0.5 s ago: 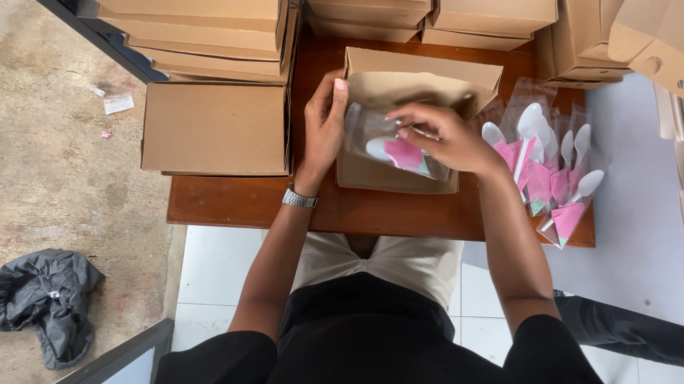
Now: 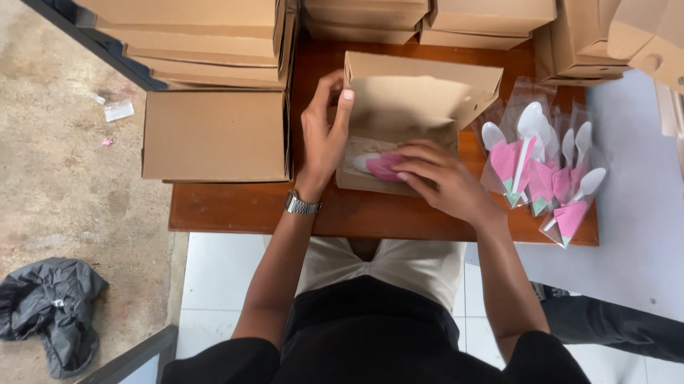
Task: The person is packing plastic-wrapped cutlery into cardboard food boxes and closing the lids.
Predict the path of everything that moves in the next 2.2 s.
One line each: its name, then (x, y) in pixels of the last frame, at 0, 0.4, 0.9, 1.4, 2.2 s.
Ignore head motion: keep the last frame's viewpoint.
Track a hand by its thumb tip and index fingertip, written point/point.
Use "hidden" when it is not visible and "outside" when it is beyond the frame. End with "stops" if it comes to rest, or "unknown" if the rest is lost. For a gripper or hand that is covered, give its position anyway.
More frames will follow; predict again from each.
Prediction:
brown cardboard food box with hinged lid: (406, 128) (423, 139) (421, 146) (415, 129) (411, 112)
plastic-wrapped white spoon with pink napkin: (385, 165) (409, 155) (409, 155) (409, 155) hidden
left hand: (346, 92)/(350, 75) (358, 125)/(356, 101) (358, 132)/(353, 105) (351, 132)/(352, 108) (355, 136)/(362, 112)
right hand: (404, 175)/(396, 167) (500, 134)/(495, 120) (507, 146)/(489, 115) (479, 146)/(481, 117) (460, 149)/(461, 125)

